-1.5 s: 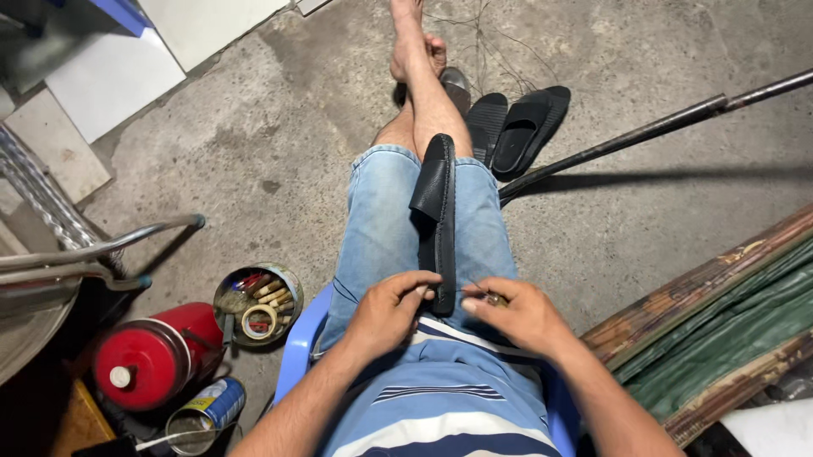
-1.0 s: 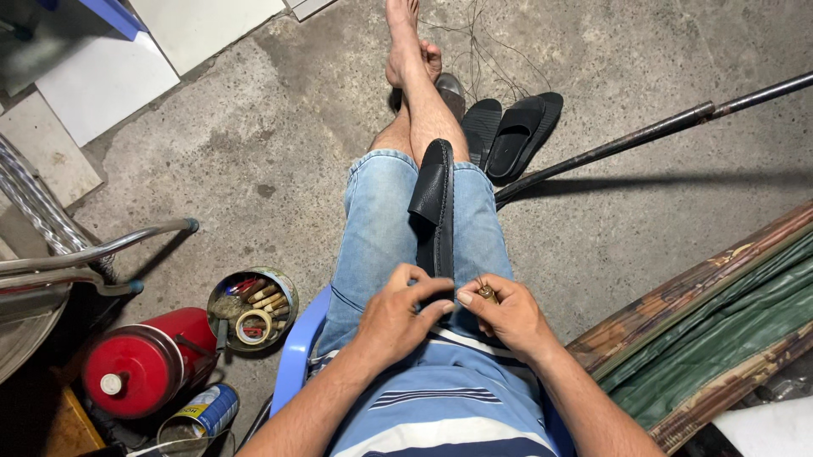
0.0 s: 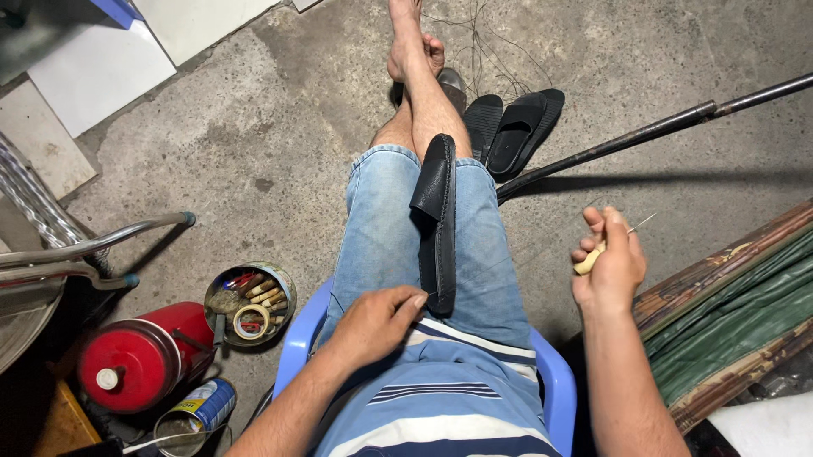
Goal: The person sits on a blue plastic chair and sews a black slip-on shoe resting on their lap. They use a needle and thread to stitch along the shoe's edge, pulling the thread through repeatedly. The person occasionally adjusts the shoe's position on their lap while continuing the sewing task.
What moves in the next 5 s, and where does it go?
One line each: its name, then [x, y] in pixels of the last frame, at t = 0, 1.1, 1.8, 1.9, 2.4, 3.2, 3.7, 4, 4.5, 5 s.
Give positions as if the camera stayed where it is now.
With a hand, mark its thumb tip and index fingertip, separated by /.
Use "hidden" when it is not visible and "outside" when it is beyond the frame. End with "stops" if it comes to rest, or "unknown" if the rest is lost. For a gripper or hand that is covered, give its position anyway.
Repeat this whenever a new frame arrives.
wooden-handled stitching awl: [602, 250] [485, 290] [467, 290] [462, 292] hidden hidden hidden hidden hidden [498, 293]
black sewing thread: hidden hidden [362, 290] [374, 298] [360, 270] [358, 273] [356, 279] [359, 280] hidden hidden
left hand: [418, 299]/[426, 297] [420, 287]/[438, 281] [259, 290]/[252, 281] [289, 285]/[306, 249] [439, 301]/[436, 297] [442, 304]/[443, 296] [433, 325]/[425, 328] [445, 303]/[449, 292] [445, 300]/[463, 279] [440, 310]/[446, 278]
right hand: [589, 219]/[584, 219] [462, 293]/[459, 291] [475, 302]/[457, 289] [472, 301]/[455, 290] [475, 304]/[454, 292] [458, 300]/[456, 295] [470, 306]/[457, 297] [468, 307]/[459, 300] [501, 315]/[477, 297] [472, 302]/[470, 297]

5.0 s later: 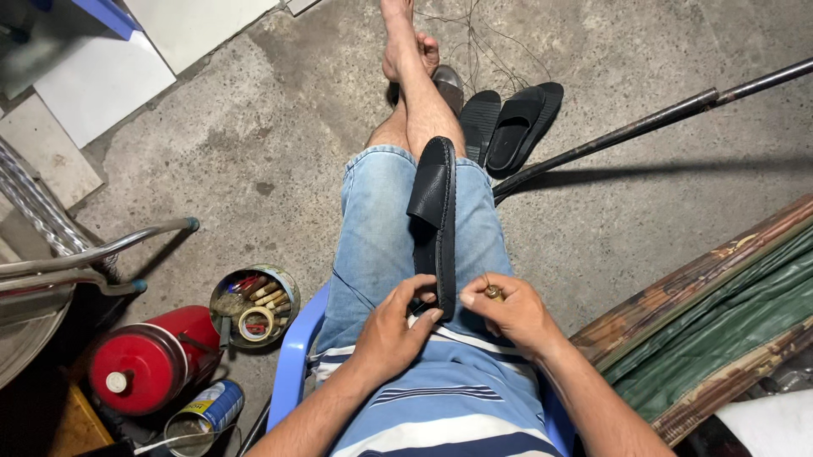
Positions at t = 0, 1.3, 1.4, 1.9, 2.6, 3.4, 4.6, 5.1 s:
wooden-handled stitching awl: [492, 292] [486, 292] [484, 287] [486, 297] [467, 292] hidden hidden [497, 301]
black sewing thread: hidden hidden hidden hidden [354, 277] [355, 301] hidden hidden
left hand: [431, 310]/[438, 278] [405, 317]/[422, 329] [389, 303]/[410, 313] [421, 294]/[434, 276] [285, 273]/[272, 271] [440, 303]/[440, 303] [429, 298]/[429, 278] [425, 292]/[445, 271]
right hand: [465, 301]/[464, 296] [464, 294]/[465, 292] [463, 297]/[462, 294] [462, 295]/[457, 292] [477, 303]/[459, 289] [467, 299]/[446, 288] [458, 300]/[449, 291] [485, 308]/[473, 286]

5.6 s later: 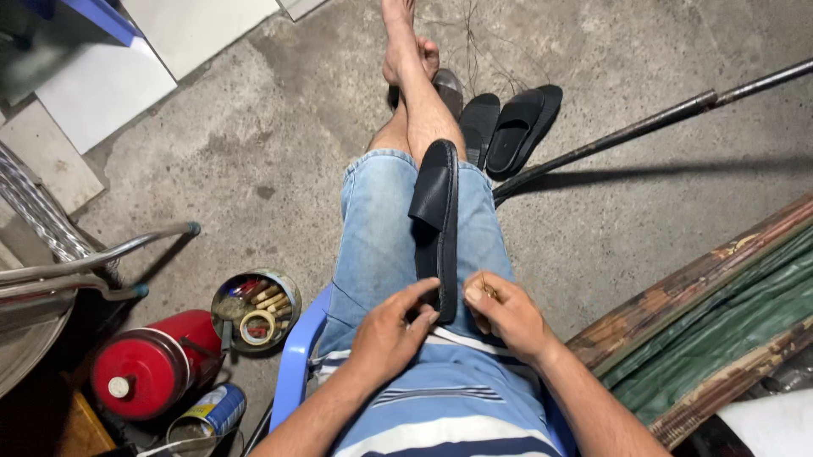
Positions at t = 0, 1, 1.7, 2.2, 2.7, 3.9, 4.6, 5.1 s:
left hand: [432, 318]/[435, 284] [413, 315]/[427, 313] [425, 292]/[440, 278] [395, 294]/[402, 297] [437, 311]/[436, 292] [429, 310]/[432, 306] [426, 292]/[416, 279] [438, 290]/[459, 270]
right hand: [469, 295]/[472, 309] [463, 292]/[462, 288] [463, 290]/[460, 288] [464, 300]/[450, 285] [476, 299]/[455, 291] [458, 299]/[450, 292] [458, 299]/[449, 287] [513, 307]/[486, 285]

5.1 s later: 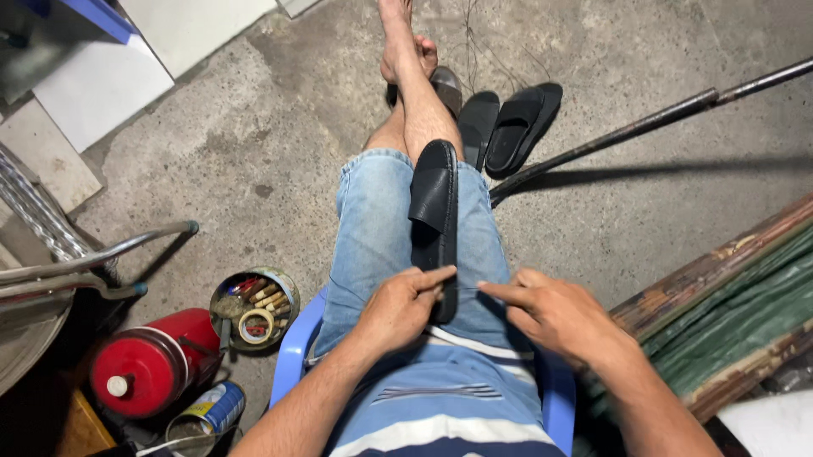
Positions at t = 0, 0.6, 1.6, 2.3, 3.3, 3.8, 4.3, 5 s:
black slide sandal: [434, 228] [434, 227] [430, 233] [436, 228] [507, 150] [446, 225] [439, 221] [440, 222]
wooden-handled stitching awl: hidden [484, 289] [476, 289] [480, 284] [565, 257] [523, 298] [514, 291] [515, 294]
left hand: [432, 293]/[454, 272] [437, 315]/[440, 272] [416, 317]/[425, 317] [422, 295]/[436, 277] [292, 263]/[303, 286] [365, 220]/[341, 169] [373, 219]/[335, 169] [374, 223]/[338, 167]
right hand: [509, 308]/[481, 287] [469, 290]/[465, 296] [458, 289]/[454, 278] [467, 289]/[459, 283] [548, 232]/[550, 218] [493, 293]/[469, 290] [489, 284]/[470, 276] [487, 290]/[496, 284]

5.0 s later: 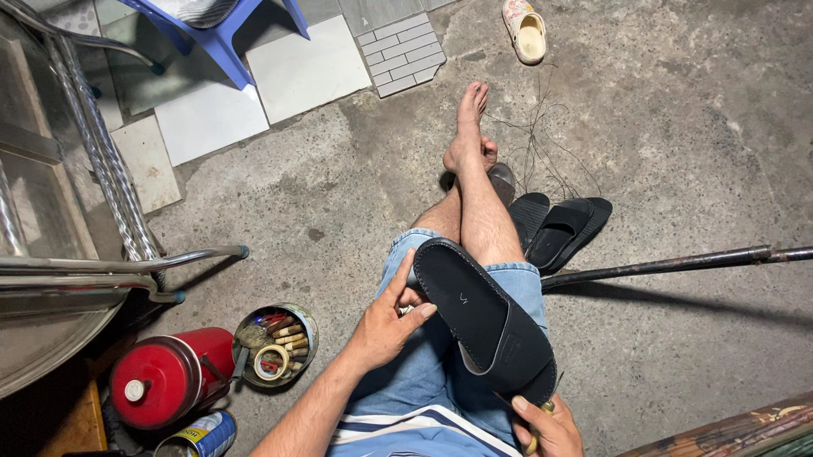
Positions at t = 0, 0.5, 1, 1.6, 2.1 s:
black slide sandal: [486, 320] [490, 326] [502, 347] [478, 330] [472, 321]
wooden-handled stitching awl: [544, 411] [559, 413] [568, 268] [521, 258] hidden
left hand: [430, 308]/[410, 250] [428, 316]/[404, 262] [327, 390]/[351, 371] [462, 404]/[454, 377] [456, 392]/[454, 385]
right hand: [516, 398]/[526, 394] [531, 396]/[545, 396] [546, 262]/[542, 280] [510, 252]/[510, 249] [513, 289]/[514, 259]

